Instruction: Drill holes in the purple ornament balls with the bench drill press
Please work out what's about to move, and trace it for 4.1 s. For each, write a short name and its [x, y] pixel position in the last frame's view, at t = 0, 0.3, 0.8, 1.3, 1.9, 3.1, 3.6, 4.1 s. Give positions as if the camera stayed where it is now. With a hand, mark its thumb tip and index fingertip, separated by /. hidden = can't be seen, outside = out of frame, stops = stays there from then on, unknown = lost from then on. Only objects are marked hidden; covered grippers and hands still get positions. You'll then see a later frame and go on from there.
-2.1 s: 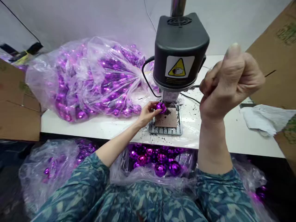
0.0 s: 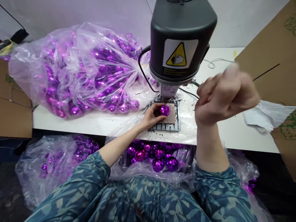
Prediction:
shiny purple ornament ball: [165, 110] [161, 112] [153, 113] [150, 113] hidden hidden hidden hidden
drill press lever with red knob: [198, 85] [201, 76] [201, 75] [202, 76] [200, 77] [215, 51] stops
plastic-lined bin of purple balls: [153, 159] [153, 159] [153, 159] [153, 159] [153, 159] [150, 163] [163, 156] [157, 171]
left hand: [168, 117]/[164, 105] [164, 118]/[158, 107] [147, 110]/[152, 109] [145, 109]/[153, 112] [142, 165]/[153, 161] [127, 175]/[128, 177] [136, 182]/[140, 171] [99, 207]/[103, 217]
right hand: [229, 71]/[213, 102] outside/[227, 55] [250, 2]/[222, 55] outside/[224, 55] outside/[228, 47] [176, 155]/[176, 148] [202, 181]/[205, 172] [187, 195]/[192, 184]

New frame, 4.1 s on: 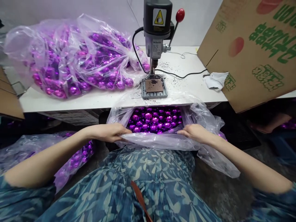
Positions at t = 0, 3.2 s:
large knotted plastic bag of purple balls: [80, 59] [92, 62]
plastic-lined bin of purple balls: [156, 123] [155, 114]
left hand: [119, 138]/[123, 143] [103, 60]/[101, 66]
right hand: [180, 134]/[182, 129] [144, 115]/[142, 117]

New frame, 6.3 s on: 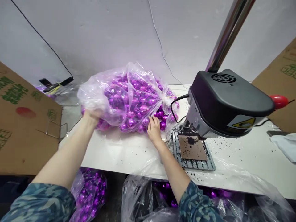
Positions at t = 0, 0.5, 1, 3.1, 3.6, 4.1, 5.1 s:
drill press lever with red knob: [276, 102] [276, 102] [276, 102] [276, 102] [276, 102] [276, 102] [257, 102]
large knotted plastic bag of purple balls: [129, 100] [129, 102] [125, 103] [118, 108] [118, 108] [120, 110] [124, 113]
right hand: [145, 121]/[149, 116] [141, 127]/[145, 120] unknown

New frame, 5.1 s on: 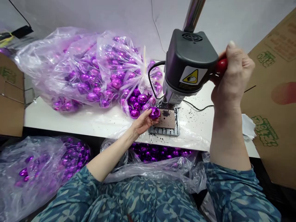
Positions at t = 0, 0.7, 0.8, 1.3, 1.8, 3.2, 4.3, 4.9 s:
shiny purple ornament ball: [155, 113] [163, 113] [163, 113] [166, 116] [166, 116] [167, 116] hidden hidden
shiny purple ornament ball: hidden hidden hidden hidden hidden hidden [144, 99] [162, 112]
drill press lever with red knob: [218, 68] [208, 81] [207, 82] [206, 83] [203, 92] [198, 97] [202, 90] [204, 93]
left hand: [153, 110]/[156, 110] [163, 114]/[160, 109] [164, 114]/[161, 109] [168, 122]/[164, 112] [168, 121]/[165, 113] [168, 121]/[165, 112] [148, 102]/[145, 97] [162, 112]/[159, 107]

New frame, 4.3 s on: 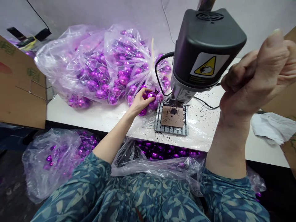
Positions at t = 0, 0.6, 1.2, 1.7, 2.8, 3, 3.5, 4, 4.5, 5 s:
shiny purple ornament ball: [151, 96] [169, 110] [174, 115] [174, 114] [174, 115] [169, 126] hidden hidden hidden hidden
shiny purple ornament ball: [142, 112] [142, 112] [142, 112] [142, 112] [142, 112] [142, 112] [143, 109] [163, 111] [173, 113] [174, 115]
drill press lever with red knob: [220, 84] [222, 88] [223, 89] [217, 94] [216, 93] [220, 86] [220, 85] [222, 87] [225, 88] [221, 91]
left hand: [155, 99]/[151, 93] [169, 110]/[166, 104] [175, 120]/[174, 109] [176, 120]/[174, 109] [176, 119]/[173, 109] [174, 132]/[170, 122] [145, 112]/[144, 106] [161, 110]/[161, 105] [174, 118]/[171, 108] [176, 121]/[172, 109]
right hand: [292, 32]/[247, 71] [295, 50]/[251, 77] outside/[251, 81] [249, 90]/[232, 114] [247, 82]/[227, 108] [282, 30]/[253, 68] [278, 35]/[252, 69] outside/[248, 76] outside/[252, 78] [272, 66]/[237, 96]

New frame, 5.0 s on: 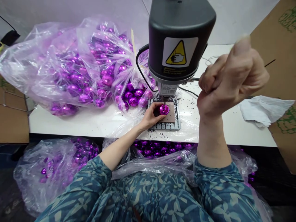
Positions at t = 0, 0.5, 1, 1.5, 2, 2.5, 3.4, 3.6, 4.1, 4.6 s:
shiny purple ornament ball: [164, 110] [164, 109] [164, 109] [152, 154] hidden hidden hidden hidden hidden hidden
shiny purple ornament ball: [133, 102] [133, 102] [133, 102] [133, 102] [133, 100] [149, 103] [164, 109] stops
drill press lever with red knob: [197, 80] [195, 85] [194, 87] [196, 76] [196, 76] [197, 77] [199, 79] [197, 82] [194, 86] [197, 79]
left hand: [167, 116]/[162, 104] [167, 115]/[162, 104] [167, 115]/[162, 104] [154, 142]/[153, 130] [136, 101]/[137, 97] [147, 103]/[145, 96] [167, 115]/[162, 104] stops
right hand: [243, 40]/[215, 83] [213, 90]/[215, 108] [209, 94]/[207, 112] [243, 25]/[223, 82] [243, 26]/[219, 74] [249, 35]/[218, 78] [257, 46]/[225, 84] [237, 64]/[220, 97] [211, 97]/[212, 111] [235, 39]/[215, 82]

